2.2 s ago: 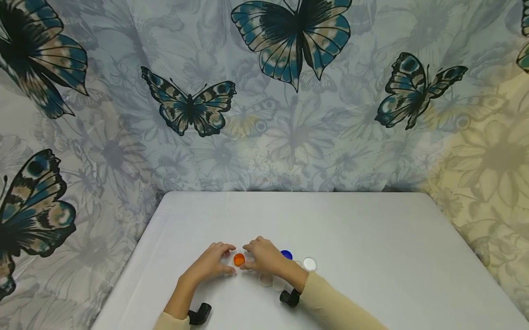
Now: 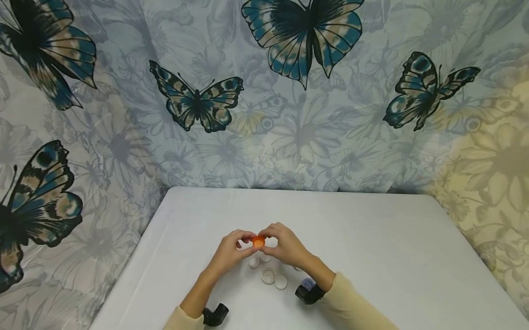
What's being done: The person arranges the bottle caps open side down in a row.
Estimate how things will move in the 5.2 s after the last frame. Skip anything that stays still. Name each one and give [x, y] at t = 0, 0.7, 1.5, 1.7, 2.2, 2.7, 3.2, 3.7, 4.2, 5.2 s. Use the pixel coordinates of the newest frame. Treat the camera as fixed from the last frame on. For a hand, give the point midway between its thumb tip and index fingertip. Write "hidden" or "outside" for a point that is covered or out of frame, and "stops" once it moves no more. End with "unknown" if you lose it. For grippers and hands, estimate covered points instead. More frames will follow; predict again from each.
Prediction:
orange bottle cap: [259, 243] [277, 237] [276, 235] [275, 237] [275, 239] [271, 238] [264, 231] [247, 219] [235, 213] [232, 217]
left hand: [265, 244] [282, 238] [279, 236] [278, 236] [281, 241] [278, 239] [270, 233] [254, 220] [241, 214] [239, 220]
right hand: [266, 244] [285, 238] [287, 237] [286, 238] [284, 242] [280, 240] [272, 233] [256, 221] [244, 215] [250, 215]

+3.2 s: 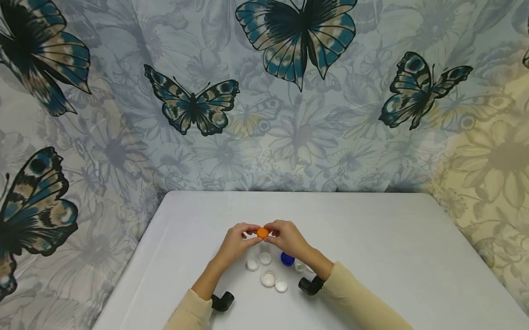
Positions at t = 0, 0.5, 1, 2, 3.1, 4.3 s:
orange bottle cap: [263, 233] [246, 221] [234, 216] [230, 220] stops
plain white bottle cap: [252, 265] [252, 265] [252, 265] [252, 265] [254, 265] [258, 255]
left hand: [269, 235] [252, 222] [239, 217] [237, 223] [258, 268] [263, 258]
right hand: [270, 235] [254, 223] [242, 217] [248, 218] [262, 265] [265, 257]

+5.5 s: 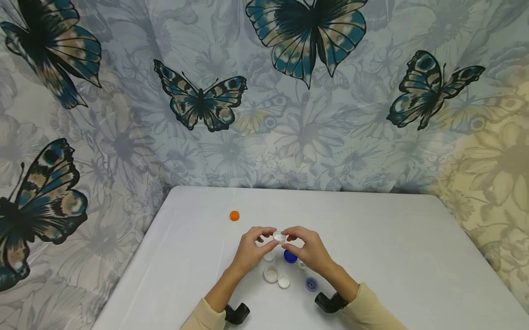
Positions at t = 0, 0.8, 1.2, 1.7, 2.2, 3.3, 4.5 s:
plain white bottle cap: [279, 237] [277, 236] [277, 236] [278, 237] [278, 240] [272, 229] [249, 211]
left hand: [285, 237] [283, 236] [283, 237] [283, 237] [284, 243] [278, 232] [256, 212]
right hand: [289, 241] [287, 239] [287, 240] [288, 241] [287, 244] [280, 232] [257, 213]

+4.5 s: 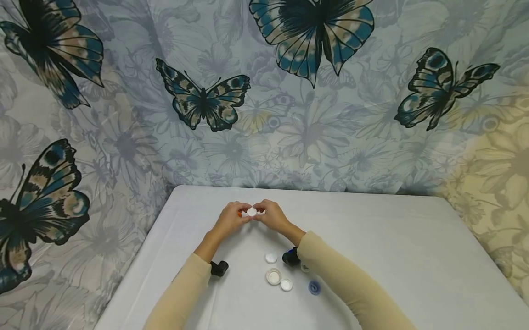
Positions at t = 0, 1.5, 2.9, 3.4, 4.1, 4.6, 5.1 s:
white bottle cap with green logo: [271, 258] [271, 258] [270, 256] [269, 255] [274, 246] [279, 243] [282, 244]
left hand: [259, 213] [262, 227] [275, 259] [274, 261] [281, 248] [287, 244] [289, 244]
right hand: [260, 214] [270, 217] [280, 261] [278, 261] [282, 249] [289, 245] [295, 247]

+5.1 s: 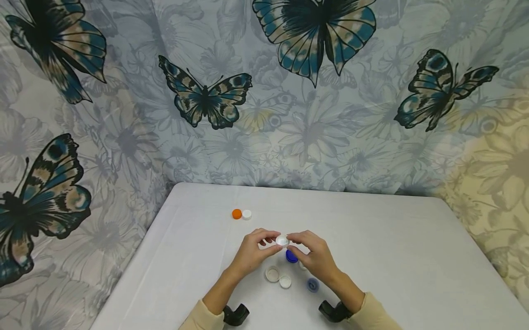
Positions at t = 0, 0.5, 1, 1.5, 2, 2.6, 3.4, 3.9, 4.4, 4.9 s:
white bottle cap with green logo: [282, 241] [282, 240] [282, 241] [282, 243] [281, 244] [279, 250] [274, 229] [263, 213] [258, 212] [258, 212]
left hand: [288, 242] [289, 241] [286, 240] [289, 246] [288, 248] [287, 253] [281, 230] [269, 215] [265, 213] [264, 214]
right hand: [295, 244] [295, 243] [292, 244] [291, 247] [291, 248] [288, 253] [282, 231] [271, 215] [266, 213] [266, 215]

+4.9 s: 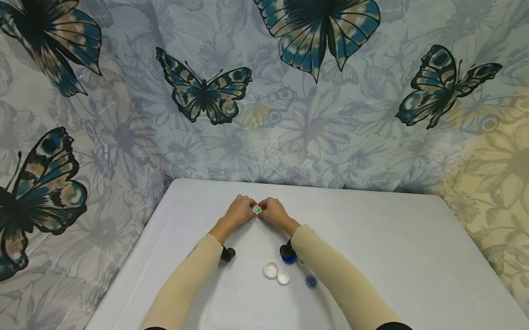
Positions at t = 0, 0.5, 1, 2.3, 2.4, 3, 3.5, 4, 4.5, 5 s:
dark blue bottle cap: [289, 258] [289, 258] [289, 258] [290, 258] [290, 258] [290, 230] [288, 221] stops
left hand: [263, 210] [266, 208] [283, 232] [294, 260] [294, 259] [293, 230] [292, 220] stops
right hand: [265, 212] [272, 207] [289, 225] [299, 261] [299, 260] [297, 231] [297, 221] stops

